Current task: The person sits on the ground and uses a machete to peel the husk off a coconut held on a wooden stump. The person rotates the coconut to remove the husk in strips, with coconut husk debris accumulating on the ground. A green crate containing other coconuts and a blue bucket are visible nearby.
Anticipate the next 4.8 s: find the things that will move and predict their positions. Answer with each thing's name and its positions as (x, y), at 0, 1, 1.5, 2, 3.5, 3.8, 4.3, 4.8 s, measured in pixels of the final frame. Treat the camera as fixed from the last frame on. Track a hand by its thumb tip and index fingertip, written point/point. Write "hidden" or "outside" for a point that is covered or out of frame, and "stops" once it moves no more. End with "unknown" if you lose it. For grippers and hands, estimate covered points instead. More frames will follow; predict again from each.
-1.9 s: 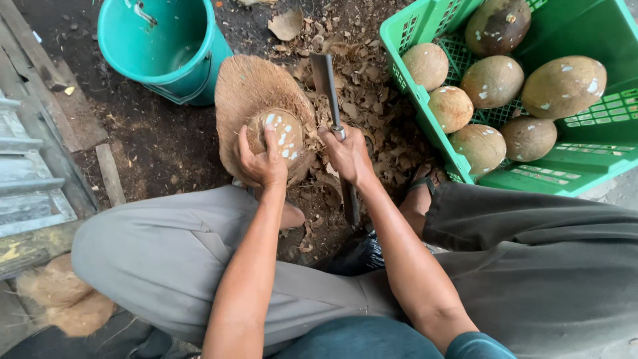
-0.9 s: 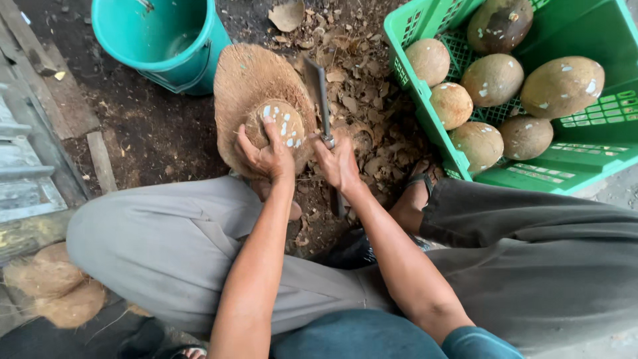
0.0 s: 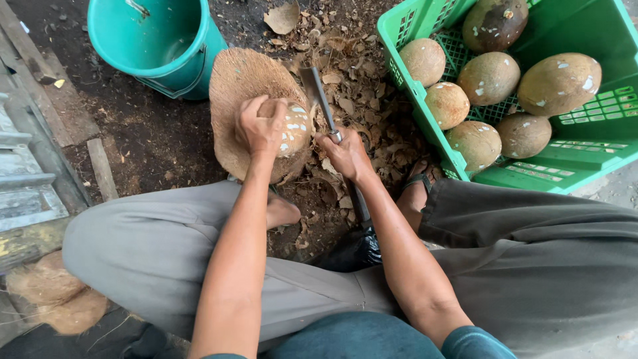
machete: (334, 134) (330, 145) (321, 147) (326, 143) (324, 145) (325, 140) (329, 149) (333, 143)
left hand: (284, 104)/(268, 99) (298, 110)/(253, 100) (275, 98)/(252, 94) (266, 97)/(260, 97) (269, 93)/(265, 96) (268, 92)/(264, 95) (273, 99)/(264, 98) (267, 102)/(260, 99)
right hand: (316, 140)/(329, 155) (316, 138)/(317, 156) (307, 145)/(315, 163) (310, 145)/(324, 167) (309, 142)/(318, 162) (312, 140)/(320, 162) (312, 146)/(323, 165) (317, 143)/(328, 160)

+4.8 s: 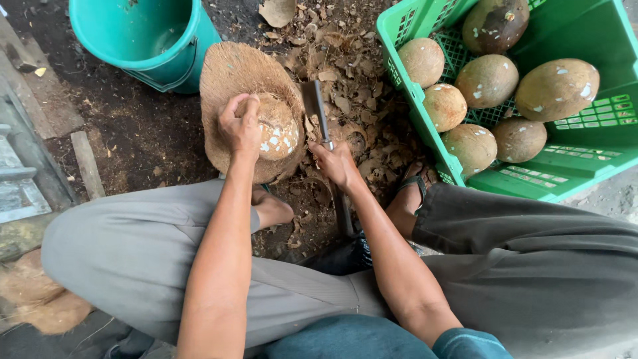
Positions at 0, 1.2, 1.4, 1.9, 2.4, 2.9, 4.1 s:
left hand: (259, 99)/(252, 96) (272, 110)/(238, 100) (273, 101)/(243, 94) (267, 95)/(246, 95) (263, 99)/(242, 97) (262, 103)/(242, 98) (271, 123)/(233, 111)
right hand: (311, 143)/(321, 162) (305, 135)/(318, 152) (306, 142)/(315, 160) (305, 147)/(313, 164) (308, 140)/(317, 162) (302, 156)/(313, 171) (307, 142)/(315, 162)

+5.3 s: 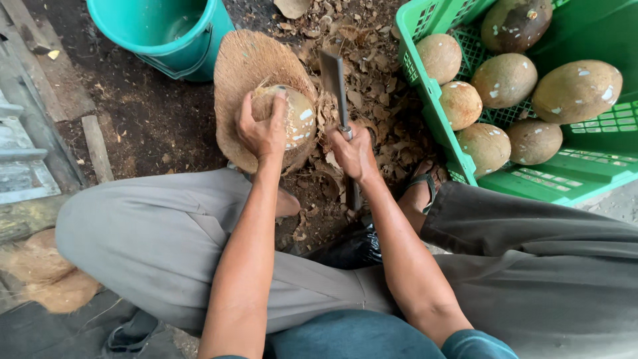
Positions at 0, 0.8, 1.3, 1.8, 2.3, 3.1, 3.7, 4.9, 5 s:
brown coconut with white patches: (282, 118) (286, 117) (283, 124) (281, 116) (268, 117) (277, 120) (271, 126) (277, 128) (279, 127)
machete: (345, 127) (340, 125) (353, 124) (349, 117) (333, 134) (333, 125) (342, 125) (333, 137) (332, 140)
left hand: (281, 97)/(254, 91) (287, 102)/(259, 93) (279, 97)/(254, 94) (279, 97)/(253, 95) (245, 98)/(230, 90) (263, 92)/(245, 94) (253, 95)/(240, 98) (261, 102)/(245, 101) (265, 101)/(249, 102)
right hand: (328, 134)/(337, 150) (324, 129)/(332, 148) (330, 124)/(337, 143) (328, 130)/(331, 146) (321, 141)/(329, 154) (313, 132)/(320, 151) (319, 127)/(328, 148) (315, 143)/(326, 153) (316, 144)/(324, 149)

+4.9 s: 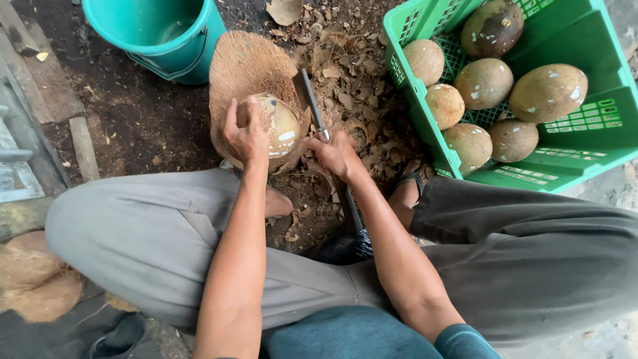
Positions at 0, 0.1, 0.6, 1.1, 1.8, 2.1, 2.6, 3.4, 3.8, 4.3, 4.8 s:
machete: (324, 135) (323, 137) (323, 152) (324, 155) (320, 155) (318, 155) (340, 138) (325, 144) (324, 144) (331, 134) (318, 146)
left hand: (254, 101)/(238, 101) (258, 100)/(241, 102) (257, 96)/(252, 98) (265, 103)/(250, 101) (264, 110)/(250, 107) (262, 113)/(249, 106) (266, 99)/(254, 100) (269, 93)/(255, 97) (262, 95)/(250, 99) (248, 117)/(237, 116) (249, 121)/(240, 118)
right hand: (306, 140)/(318, 150) (308, 141)/(316, 147) (303, 155)/(313, 156) (308, 156)/(310, 158) (311, 161)/(308, 163) (310, 160)/(311, 159) (320, 136)/(332, 150) (308, 145)/(316, 159) (311, 148)/(319, 158) (314, 135)/(323, 154) (304, 156)/(316, 166)

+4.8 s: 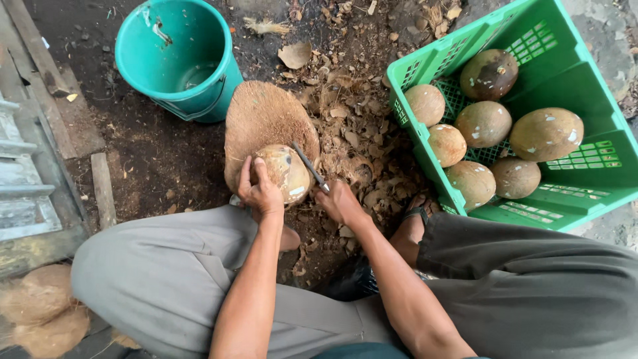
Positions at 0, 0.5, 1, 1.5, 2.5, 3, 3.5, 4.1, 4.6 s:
left hand: (258, 162)/(250, 160) (258, 161)/(250, 157) (273, 159)/(261, 152) (272, 159)/(262, 152) (272, 160)/(262, 152) (272, 160)/(262, 153) (272, 160)/(262, 152) (273, 163)/(253, 162) (287, 152)/(276, 151)
right hand: (310, 196)/(322, 205) (322, 194)/(330, 200) (321, 195)/(331, 204) (323, 192)/(334, 201) stops

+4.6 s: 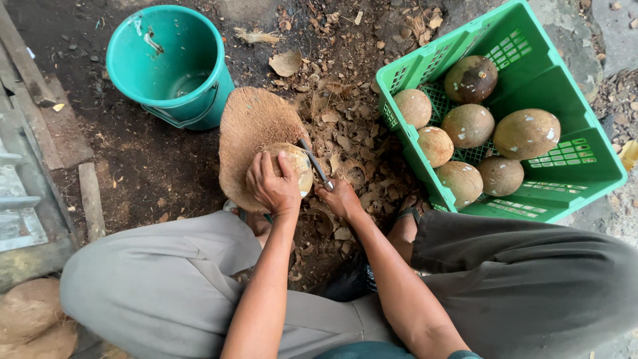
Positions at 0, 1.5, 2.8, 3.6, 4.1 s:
brown coconut with white patches: (283, 173) (267, 160) (272, 163) (272, 163) (264, 173)
machete: (329, 184) (318, 162) (318, 167) (321, 166) (324, 179)
left hand: (281, 152)/(269, 152) (261, 129)/(253, 135) (267, 138)/(252, 140) (270, 142)/(249, 141) (284, 158)/(248, 144)
right hand: (317, 192)/(327, 199) (300, 167)/(310, 186) (302, 168)/(311, 186) (311, 173)/(318, 184) (311, 183)/(319, 196)

